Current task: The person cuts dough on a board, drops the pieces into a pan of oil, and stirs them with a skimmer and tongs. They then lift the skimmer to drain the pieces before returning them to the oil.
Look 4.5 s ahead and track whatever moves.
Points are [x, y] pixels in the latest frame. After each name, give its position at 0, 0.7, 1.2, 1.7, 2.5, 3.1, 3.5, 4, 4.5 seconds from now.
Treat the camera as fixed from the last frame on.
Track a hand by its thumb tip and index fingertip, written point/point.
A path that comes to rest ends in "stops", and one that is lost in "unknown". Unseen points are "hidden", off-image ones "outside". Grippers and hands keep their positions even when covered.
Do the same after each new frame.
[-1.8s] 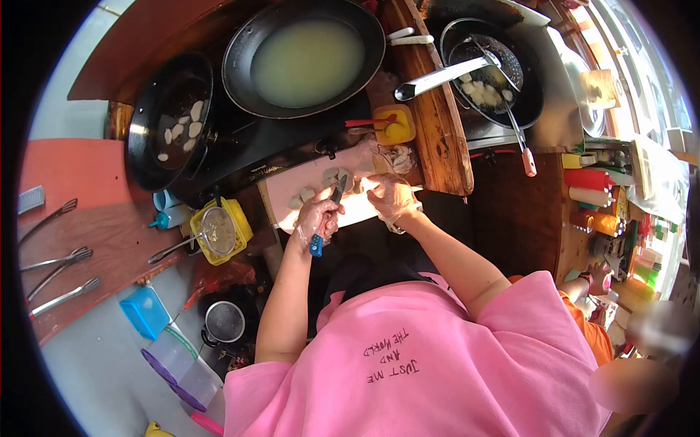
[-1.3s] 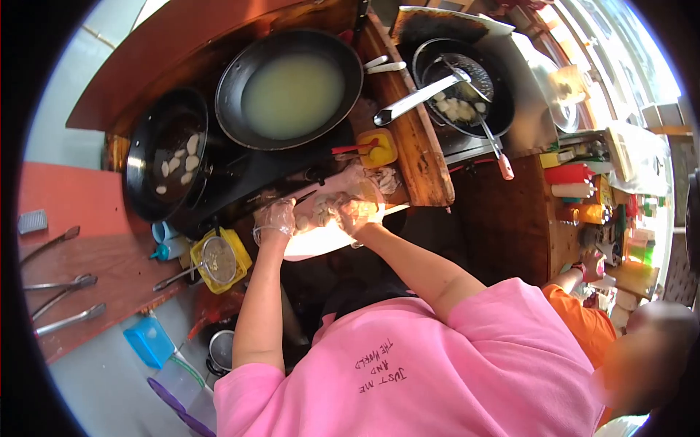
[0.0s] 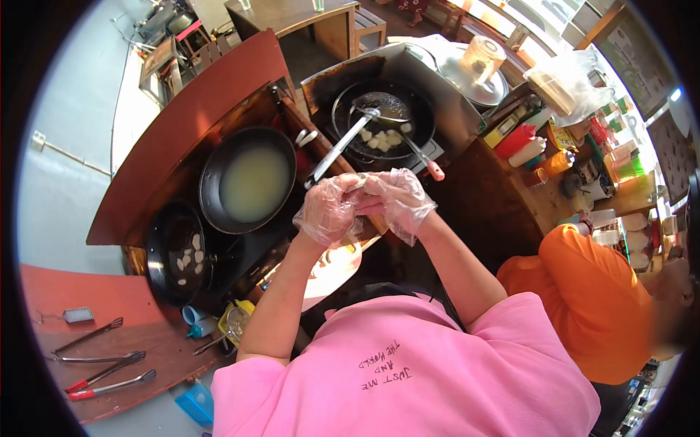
handful of white dough slices: [357, 188] [410, 126] [386, 135] [386, 135] hidden hidden hidden hidden hidden
handful of white dough slices: [321, 261] [321, 261] [321, 261] [323, 257] [318, 241] [294, 234] [304, 208] [363, 185] [362, 198]
left hand: [358, 188]/[358, 176] [345, 111]/[338, 107] [302, 146]/[301, 135] [326, 264]/[326, 248] [317, 251]/[312, 241] [289, 251]/[284, 237] [299, 214]/[300, 200] [389, 171]/[395, 160] [388, 169]/[389, 160]
right hand: [368, 176]/[358, 181] [425, 124]/[424, 122] [449, 123]/[448, 118] [425, 217]/[431, 214] [357, 267]/[365, 267] [288, 240]/[285, 240] [313, 205]/[312, 201] [402, 159]/[406, 161] [425, 106]/[429, 110]

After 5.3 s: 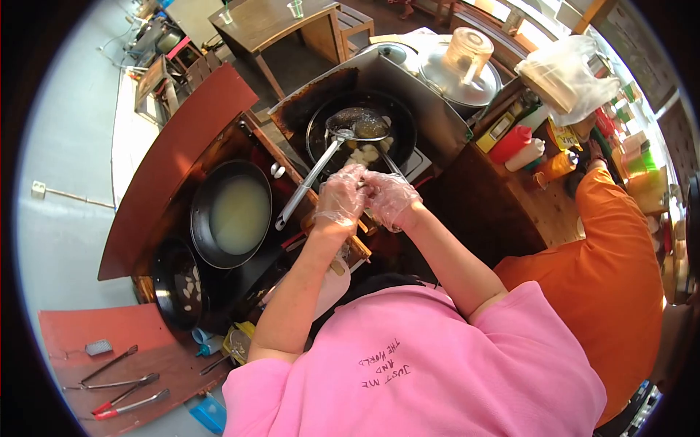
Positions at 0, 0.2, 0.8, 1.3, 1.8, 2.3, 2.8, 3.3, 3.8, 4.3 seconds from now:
handful of white dough slices: [362, 182] [360, 184] [380, 174] [413, 181] [402, 188] [406, 174] [422, 170] [378, 164] [351, 211] [337, 297]
left hand: [363, 182]/[362, 164] [365, 185]/[366, 170] [365, 173]/[364, 174] [353, 159]/[349, 162] [400, 192]/[398, 183] [331, 152]/[324, 155] [320, 133]/[317, 131] [309, 226]/[302, 217] [305, 309]/[301, 303] [310, 285]/[293, 276]
right hand: [367, 174]/[361, 174] [366, 171]/[359, 170] [388, 165]/[383, 170] [415, 175]/[410, 175] [404, 184]/[398, 185] [405, 176]/[405, 187] [425, 166]/[421, 169] [383, 167]/[380, 160] [351, 214]/[348, 204] [334, 300]/[341, 292]

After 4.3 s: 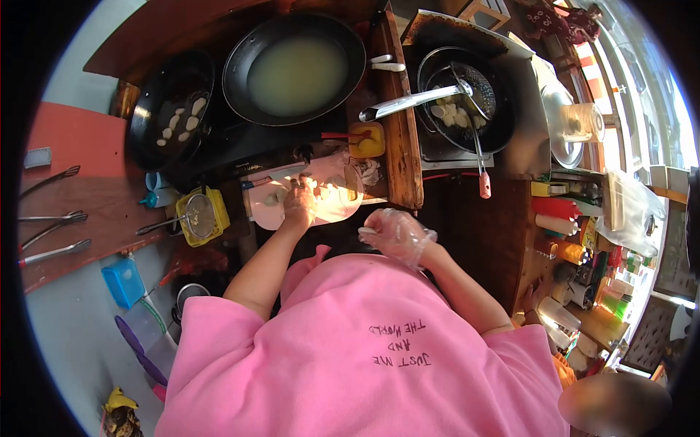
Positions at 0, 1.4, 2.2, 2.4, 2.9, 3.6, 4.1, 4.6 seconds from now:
handful of white dough slices: [306, 186] [422, 131] [436, 64] [411, 54] [403, 46] [391, 52] [393, 54] [396, 57]
left hand: [315, 192]/[303, 171] [477, 173]/[474, 159] [497, 80]/[494, 75] [468, 68]/[464, 62] [460, 60]/[455, 54] [455, 70]/[452, 67] [460, 69]/[457, 67] [462, 72]/[458, 69]
right hand: [364, 232]/[372, 227] [474, 140]/[457, 139] [520, 137]/[521, 137] [514, 131]/[515, 128] [531, 159]/[522, 166] [453, 176]/[450, 180] [436, 182]/[440, 182] [461, 176]/[462, 186]

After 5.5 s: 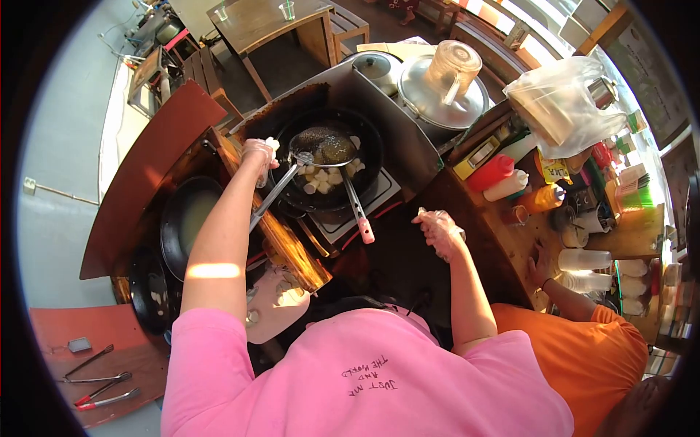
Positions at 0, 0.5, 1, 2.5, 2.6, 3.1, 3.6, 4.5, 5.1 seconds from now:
handful of white dough slices: [270, 149] [271, 134] [339, 189] [292, 192] [307, 200] [345, 228] [336, 225] [318, 220] [318, 225]
left hand: [275, 140]/[274, 140] [280, 131]/[277, 134] [345, 201]/[339, 192] [284, 208]/[290, 179] [299, 217]/[310, 186] [336, 243]/[352, 207] [312, 220]/[309, 187] [309, 206]/[318, 195] [317, 220]/[324, 212]
right hand: [420, 210]/[419, 221] [426, 215]/[425, 227] [342, 194]/[352, 203] [282, 201]/[296, 213] [298, 204]/[307, 217] [339, 222]/[349, 226] [366, 175]/[374, 177] [306, 225]/[312, 219] [316, 229]/[320, 229]

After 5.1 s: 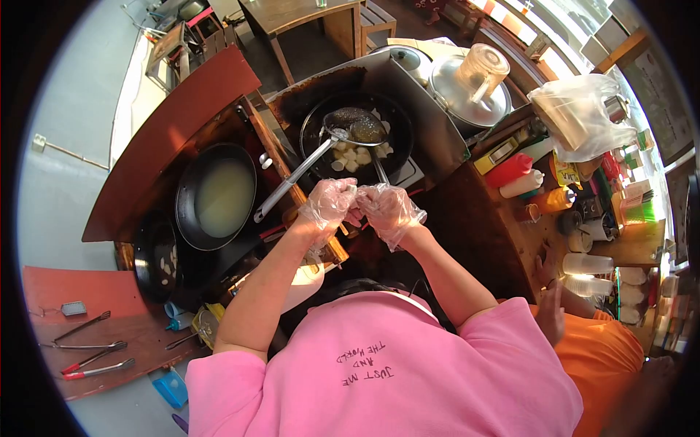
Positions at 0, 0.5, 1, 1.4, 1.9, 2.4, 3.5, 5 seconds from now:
long steel skimmer: [316, 155] [316, 155] [316, 155] [316, 155] [316, 155] [316, 156] [297, 133] [278, 131]
handful of white dough slices: [355, 194] [358, 188] [385, 178] [407, 184] [401, 149] [383, 146] hidden hidden
left hand: [357, 188]/[361, 183] [361, 185]/[370, 185] [345, 164]/[338, 156] [291, 146]/[299, 138] [307, 124]/[305, 118] [275, 203]/[266, 191] [270, 181]/[262, 181] [248, 184]/[242, 183]
right hand: [356, 195]/[357, 198] [358, 199]/[363, 189] [389, 174]/[388, 180] [408, 182]/[415, 188] [408, 150]/[413, 147] [408, 156]/[405, 156] [394, 156]/[393, 154] [411, 205]/[412, 198]

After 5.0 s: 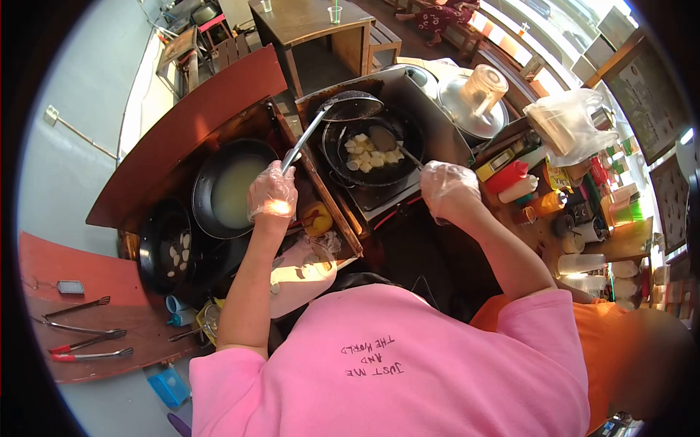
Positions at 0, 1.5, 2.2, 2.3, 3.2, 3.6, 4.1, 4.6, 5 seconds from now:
long steel skimmer: [312, 127] [322, 132] [335, 137] [330, 138] [350, 147] [356, 138] [351, 132] [351, 137] [355, 141]
pink-handled metal spatula: [413, 160] [414, 165] [420, 173] [427, 168] [446, 165] [433, 159] [432, 146] [419, 146] [427, 154]
left hand: [290, 165]/[282, 165] [295, 169]/[286, 170] [306, 176]/[297, 176] [303, 174]/[294, 174] [310, 180]/[301, 184] [325, 175]/[316, 178] [319, 175]/[312, 172] [321, 183]/[314, 168] [321, 188]/[317, 171]
right hand: [434, 191]/[434, 186] [427, 196]/[430, 190] [435, 197]/[437, 196] [443, 192]/[445, 191] [469, 194]/[471, 192] [454, 182]/[456, 182] [455, 159]/[457, 157] [441, 157]/[445, 154] [459, 166]/[456, 160]

